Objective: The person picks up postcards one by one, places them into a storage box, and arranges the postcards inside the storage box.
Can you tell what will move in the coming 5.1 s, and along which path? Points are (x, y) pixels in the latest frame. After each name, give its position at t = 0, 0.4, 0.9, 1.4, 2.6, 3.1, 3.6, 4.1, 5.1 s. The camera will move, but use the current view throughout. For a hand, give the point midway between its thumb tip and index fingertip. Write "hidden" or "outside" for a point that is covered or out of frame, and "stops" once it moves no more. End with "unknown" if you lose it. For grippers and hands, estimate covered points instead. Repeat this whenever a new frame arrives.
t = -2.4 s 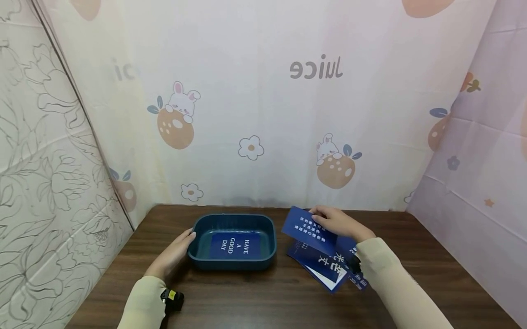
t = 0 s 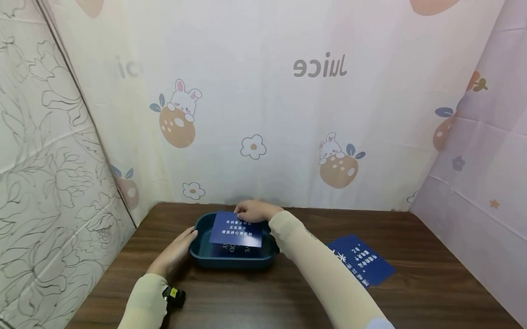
blue postcard with three lines of small text: (236, 229) (238, 237) (238, 239) (238, 240) (237, 245) stops
right hand: (243, 217) (243, 223) (244, 225) (242, 225) (245, 227) (261, 225) (307, 226) (346, 233) (377, 253)

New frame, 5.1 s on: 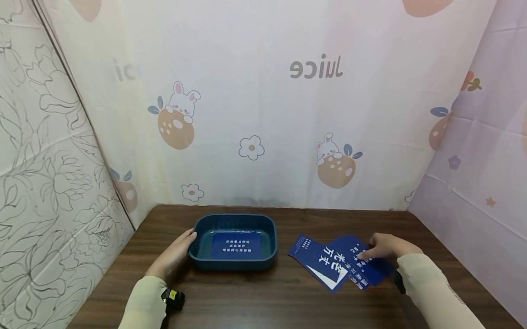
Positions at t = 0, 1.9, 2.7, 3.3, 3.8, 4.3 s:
blue postcard with bold quoted text: (361, 260) (360, 257) (359, 249) (346, 240) (331, 234) (309, 228)
right hand: (375, 252) (375, 246) (374, 236) (359, 228) (342, 223) (319, 216)

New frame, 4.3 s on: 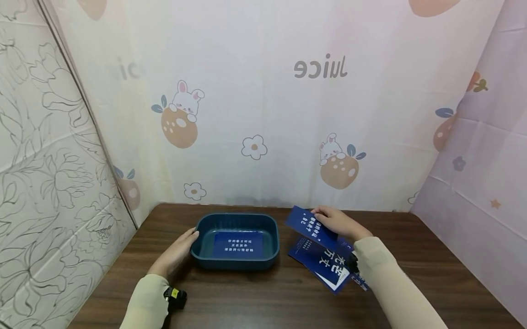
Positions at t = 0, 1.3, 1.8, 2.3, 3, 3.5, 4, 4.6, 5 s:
blue postcard with bold quoted text: (312, 228) (244, 229) (239, 235) (238, 241) (238, 243) stops
right hand: (321, 217) (250, 216) (246, 220) (242, 226) (244, 228) (244, 231) (242, 232) (246, 231) (265, 227)

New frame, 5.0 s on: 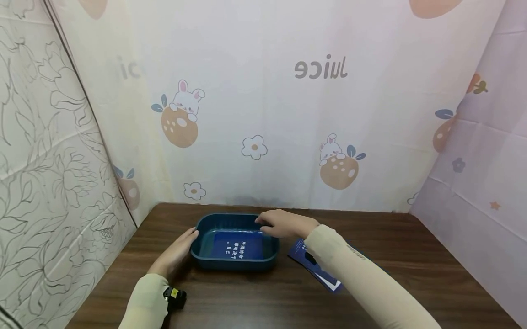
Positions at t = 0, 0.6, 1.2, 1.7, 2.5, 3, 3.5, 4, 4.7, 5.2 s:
blue postcard with four large characters: (313, 262) (313, 262) (313, 262) (320, 261) (323, 260) (323, 260) (321, 262) (323, 261) (327, 254) (329, 248)
right hand: (265, 227) (297, 229) (322, 245) (323, 251) (325, 253) (325, 253) (323, 248) (322, 242) (328, 236) (329, 231)

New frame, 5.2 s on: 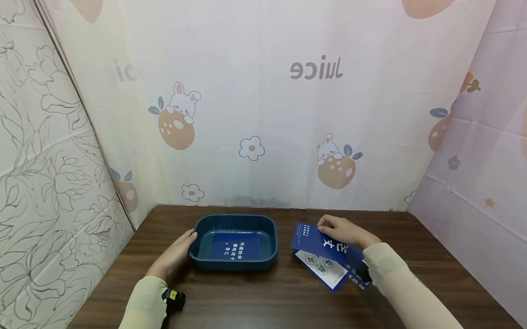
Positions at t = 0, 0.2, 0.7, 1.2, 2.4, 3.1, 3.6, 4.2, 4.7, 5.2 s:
blue postcard with four large characters: (320, 243) (318, 239) (304, 228) (280, 224) (239, 230) (238, 239) (238, 241) (237, 245) stops
right hand: (327, 230) (325, 226) (312, 214) (288, 211) (248, 218) (247, 224) (246, 226) (246, 225) (248, 225) (264, 219)

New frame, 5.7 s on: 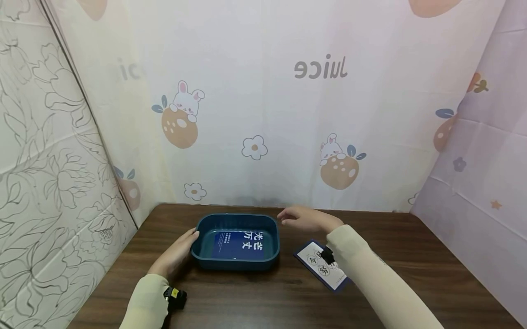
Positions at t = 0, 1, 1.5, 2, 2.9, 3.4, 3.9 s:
blue postcard with crescent moon: (357, 262) (357, 262) (357, 262) (356, 263) (355, 262) (355, 260) (356, 250)
right hand: (288, 222) (334, 242) (350, 254) (368, 259) (368, 261) (369, 251) (373, 236)

